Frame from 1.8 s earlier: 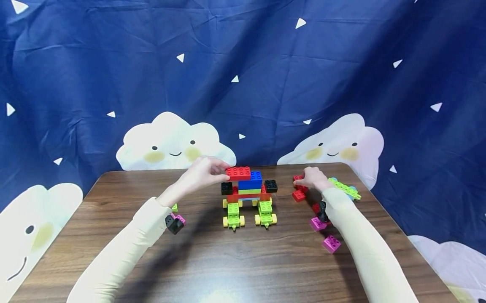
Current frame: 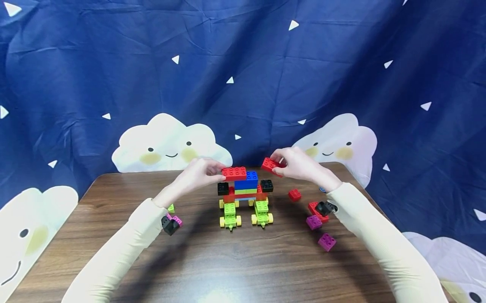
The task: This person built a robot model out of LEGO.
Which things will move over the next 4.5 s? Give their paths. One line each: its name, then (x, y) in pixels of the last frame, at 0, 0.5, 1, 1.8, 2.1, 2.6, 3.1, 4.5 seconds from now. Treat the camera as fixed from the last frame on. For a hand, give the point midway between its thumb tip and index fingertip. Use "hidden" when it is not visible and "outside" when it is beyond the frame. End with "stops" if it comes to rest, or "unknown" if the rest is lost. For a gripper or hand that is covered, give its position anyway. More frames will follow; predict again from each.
red 2x4 brick: (273, 166) (260, 172) stops
right hand: (278, 166) (265, 172) (259, 173) (256, 172) (256, 173) (256, 173) (256, 173) (264, 166)

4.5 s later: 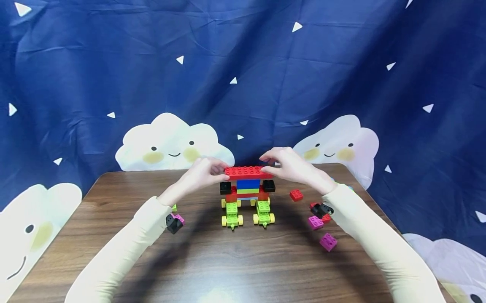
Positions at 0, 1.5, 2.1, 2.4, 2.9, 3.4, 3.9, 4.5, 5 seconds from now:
red 2x4 brick: (320, 212) (320, 212) (318, 201) (311, 183) (287, 165) (264, 163) (249, 163) stops
right hand: (267, 166) (318, 206) (318, 195) (311, 179) (287, 160) (262, 159) (246, 163) (244, 167) (244, 167)

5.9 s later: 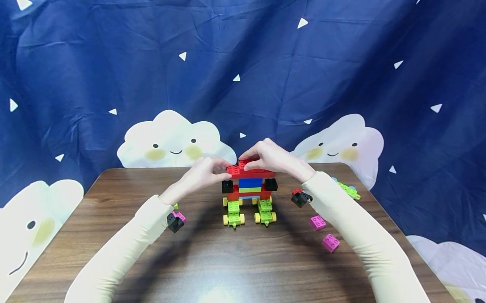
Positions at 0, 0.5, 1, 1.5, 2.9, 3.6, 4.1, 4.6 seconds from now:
right hand: (247, 165) (247, 165) (247, 166) (262, 163) (256, 165) (252, 167) (265, 166) (267, 167)

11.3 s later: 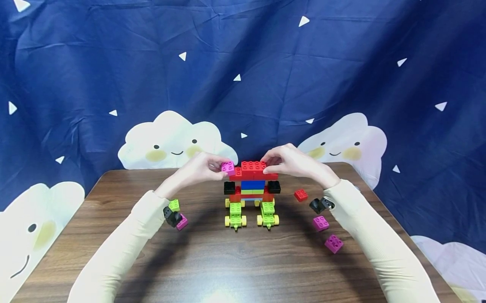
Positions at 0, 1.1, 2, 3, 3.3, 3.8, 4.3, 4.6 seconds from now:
pink 2x2 brick: (182, 221) (182, 221) (182, 221) (180, 219) (184, 210) (192, 189) (199, 172) (203, 162)
left hand: (235, 170) (236, 171) (208, 182) (187, 221) (190, 211) (200, 191) (207, 173) (211, 163)
right hand: (268, 168) (269, 169) (269, 168) (268, 168) (268, 168) (263, 167) (249, 167) (243, 168)

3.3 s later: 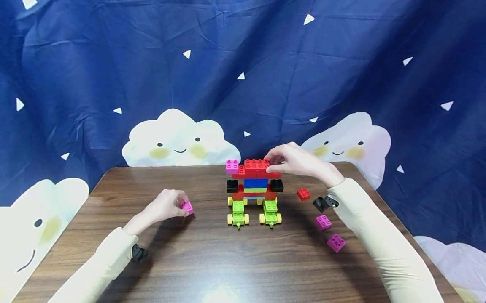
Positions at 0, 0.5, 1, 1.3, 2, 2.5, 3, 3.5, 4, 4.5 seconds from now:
pink 2x2 brick: (188, 208) (196, 187) (203, 170) (208, 160) (219, 157) (223, 159) stops
left hand: (193, 209) (203, 189) (210, 171) (215, 161) (226, 156) (231, 161) stops
right hand: (272, 167) (266, 165) (252, 166) (247, 167) (242, 168) unknown

